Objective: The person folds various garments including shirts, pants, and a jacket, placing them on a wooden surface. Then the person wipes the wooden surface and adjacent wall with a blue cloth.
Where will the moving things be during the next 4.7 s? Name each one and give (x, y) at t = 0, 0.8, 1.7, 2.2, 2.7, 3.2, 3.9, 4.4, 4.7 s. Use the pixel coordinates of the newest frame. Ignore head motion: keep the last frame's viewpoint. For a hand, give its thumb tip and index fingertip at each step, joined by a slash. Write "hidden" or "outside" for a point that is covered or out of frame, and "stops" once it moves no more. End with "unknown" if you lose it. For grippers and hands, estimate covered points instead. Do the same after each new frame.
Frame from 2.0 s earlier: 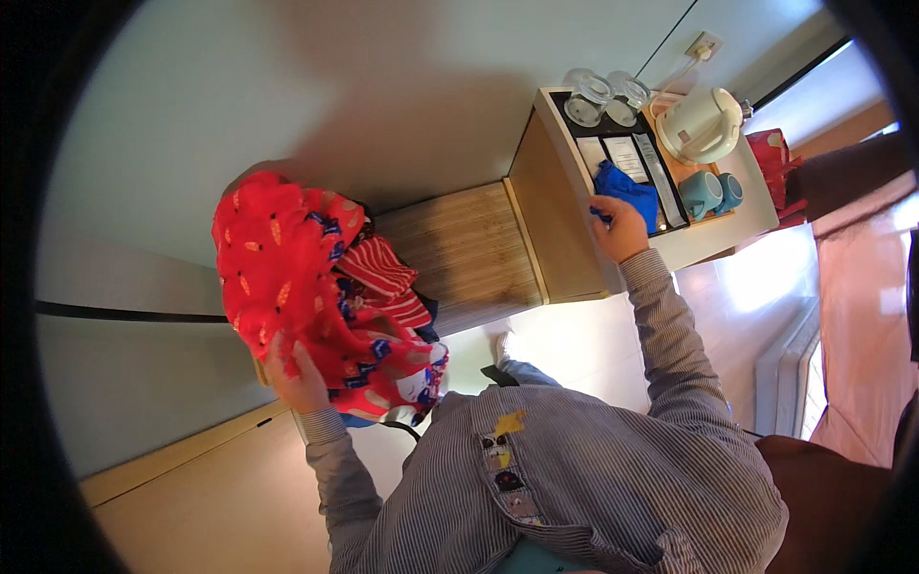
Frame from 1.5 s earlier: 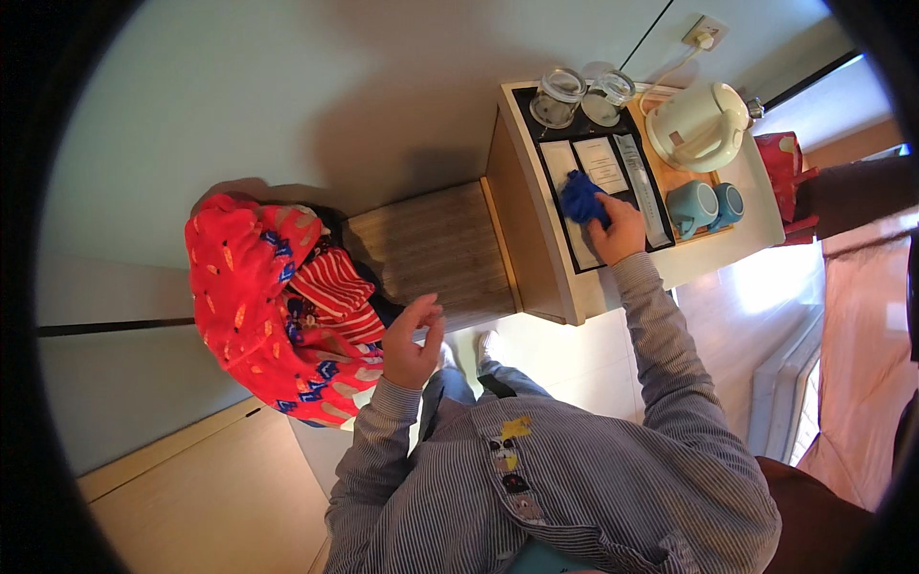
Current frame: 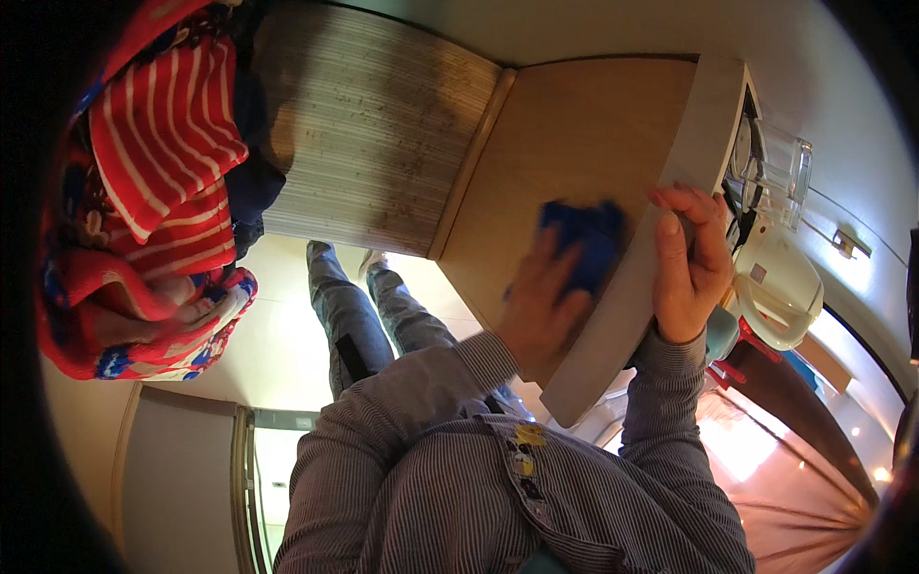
blue cloth: (582, 241) (645, 159) (575, 71) (485, 207) (570, 269) hidden outside (368, 149) (353, 183)
left hand: (577, 298)/(569, 251) (630, 203)/(630, 157) (575, 90)/(566, 81) (496, 214)/(473, 200) (579, 280)/(570, 245) unknown
right hand: (660, 217)/(664, 198) (660, 238)/(668, 220) (683, 241)/(686, 255) (666, 237)/(671, 236) (641, 211)/(649, 191) (631, 165)/(647, 133) (601, 191)/(607, 156) (509, 219)/(515, 182) (370, 197)/(390, 173)

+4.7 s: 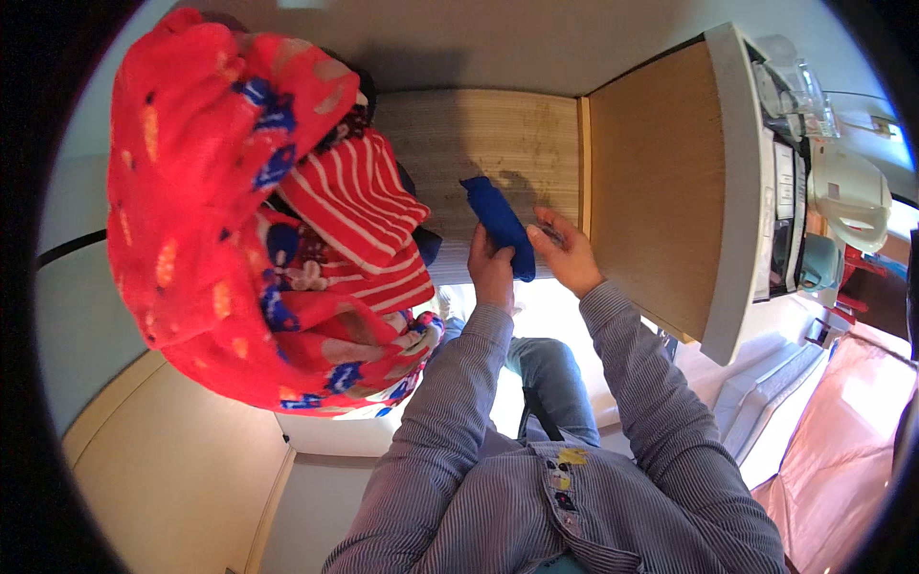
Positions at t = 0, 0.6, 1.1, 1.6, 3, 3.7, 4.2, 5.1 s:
blue cloth: (501, 225) (570, 188) (562, 97) (564, 201) (376, 99) (420, 208) (408, 170) (476, 134)
left hand: (509, 245)/(489, 212) (576, 232)/(587, 213) (573, 121)/(586, 100) (556, 240)/(575, 224) (407, 111)/(394, 95) (439, 243)/(437, 219) (425, 194)/(421, 171) (488, 172)/(495, 149)
right hand: (525, 229)/(532, 208) (551, 259)/(549, 246) (547, 269)/(547, 257) (542, 275)/(541, 261) (541, 273)/(540, 259) (547, 274)/(545, 261) (552, 269)/(559, 251) (555, 269)/(558, 261)

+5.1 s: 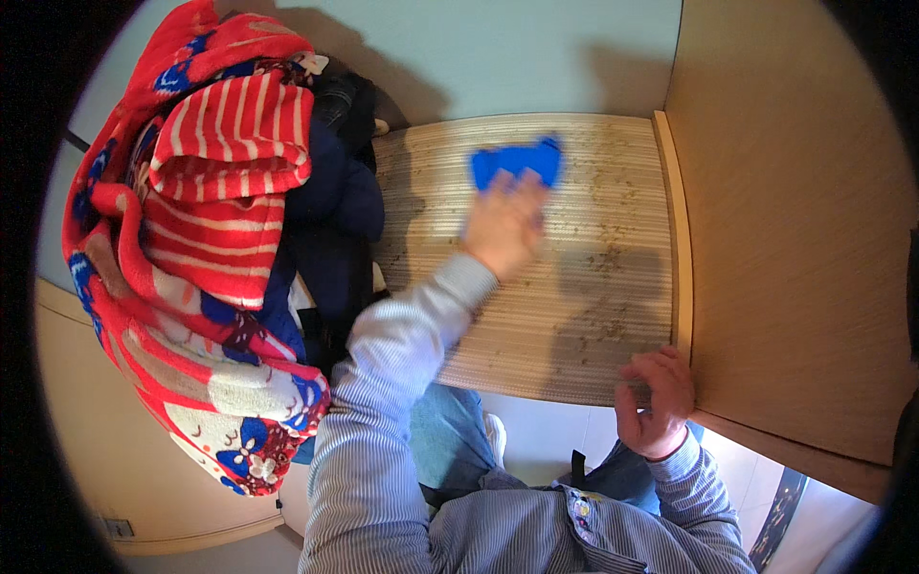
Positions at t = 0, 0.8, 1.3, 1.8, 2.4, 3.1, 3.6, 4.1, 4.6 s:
blue cloth: (515, 165) (390, 139) (602, 127) (651, 294) (899, 190) hidden (679, 54) (705, 278) (697, 182)
left hand: (538, 226)/(546, 191) (415, 155)/(398, 143) (636, 173)/(633, 144) (622, 342)/(656, 315) (855, 388)/(911, 315) unknown
right hand: (627, 386)/(633, 366) (616, 387)/(623, 364) (615, 390)/(619, 368) (612, 417)/(611, 406) unknown

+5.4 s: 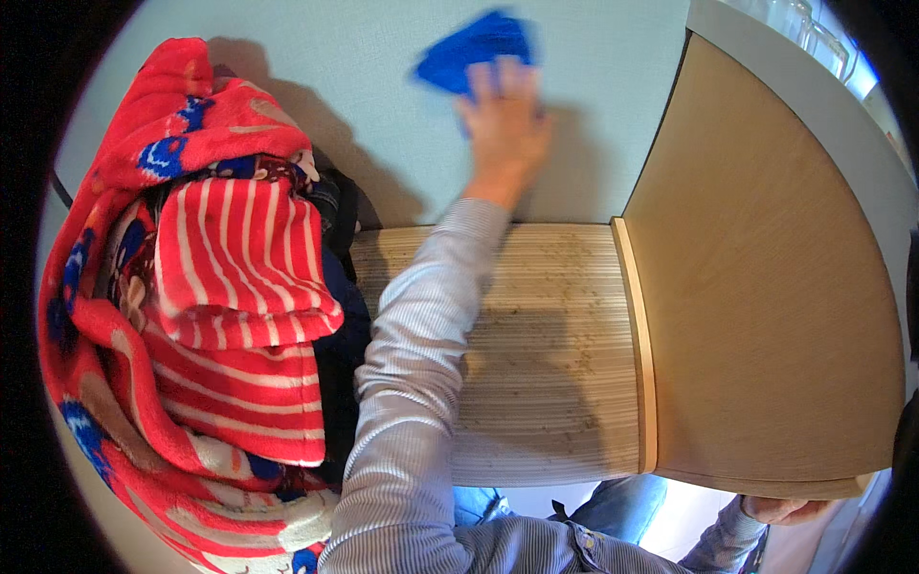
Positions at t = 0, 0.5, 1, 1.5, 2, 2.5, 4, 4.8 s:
blue cloth: (475, 53) (326, 48) (627, 97) (374, 173) (530, 209) (631, 316) (392, 290) (405, 363)
left hand: (541, 121)/(526, 78) (400, 54)/(370, 26) (614, 149)/(638, 127) (420, 189)/(388, 165) (570, 216)/(544, 196) (616, 357)/(628, 356) (391, 382)/(387, 365) (374, 388)/(360, 367)
right hand: (798, 503)/(835, 485) (795, 504)/(830, 491) (799, 507)/(830, 496) (807, 507)/(834, 495) (798, 508)/(831, 499) (801, 490)/(831, 481) (410, 340)/(394, 318) (432, 398)/(416, 381)

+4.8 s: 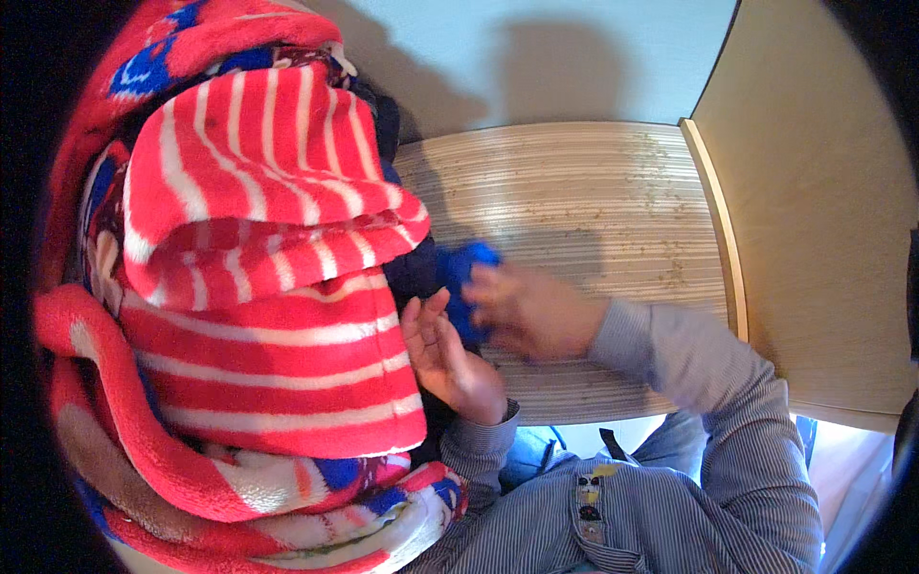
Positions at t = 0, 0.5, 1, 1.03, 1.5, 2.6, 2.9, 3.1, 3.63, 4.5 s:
blue cloth: (465, 287) (580, 137) (574, 321) (598, 289) (627, 351) (569, 378) (587, 384) (605, 377) (619, 379) (637, 348)
left hand: (436, 319)/(415, 297) (433, 316)/(410, 297) (424, 315)/(402, 295) (424, 315)/(403, 295) (423, 309)/(404, 290) (499, 279)/(482, 253) (542, 341)/(532, 328) (559, 335)/(539, 319) (580, 337)/(568, 321) (575, 382)/(595, 359)
right hand: (500, 326)/(480, 307) (573, 163)/(568, 145) (607, 364)/(590, 344) (624, 331)/(610, 308) (642, 403)/(633, 374) (614, 412)/(587, 400) (623, 395)/(601, 391) (636, 388)/(615, 386) (656, 390)/(635, 384) (641, 366)/(639, 350)

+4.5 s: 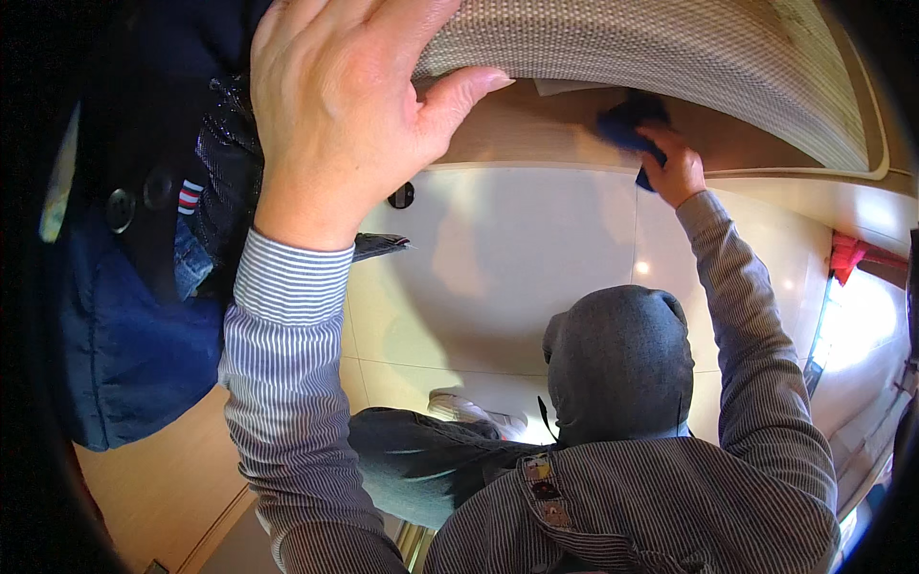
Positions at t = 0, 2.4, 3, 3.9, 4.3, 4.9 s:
blue cloth: (633, 126) (595, 137) (578, 212) (586, 100) (604, 135) outside
white plastic bag with pink print: (567, 86) (577, 114) (542, 180) (482, 243) (375, 349) (172, 320)
left hand: (478, 61)/outside (497, 61)/outside (485, 212)/(489, 205) (435, 252)/(430, 243) (358, 346)/(343, 339) (172, 357)/(171, 363)
right hand: (642, 156)/(637, 129) (611, 161)/(601, 140) (599, 238)/(586, 214) (594, 141)/(582, 118) (623, 165)/(603, 152) outside

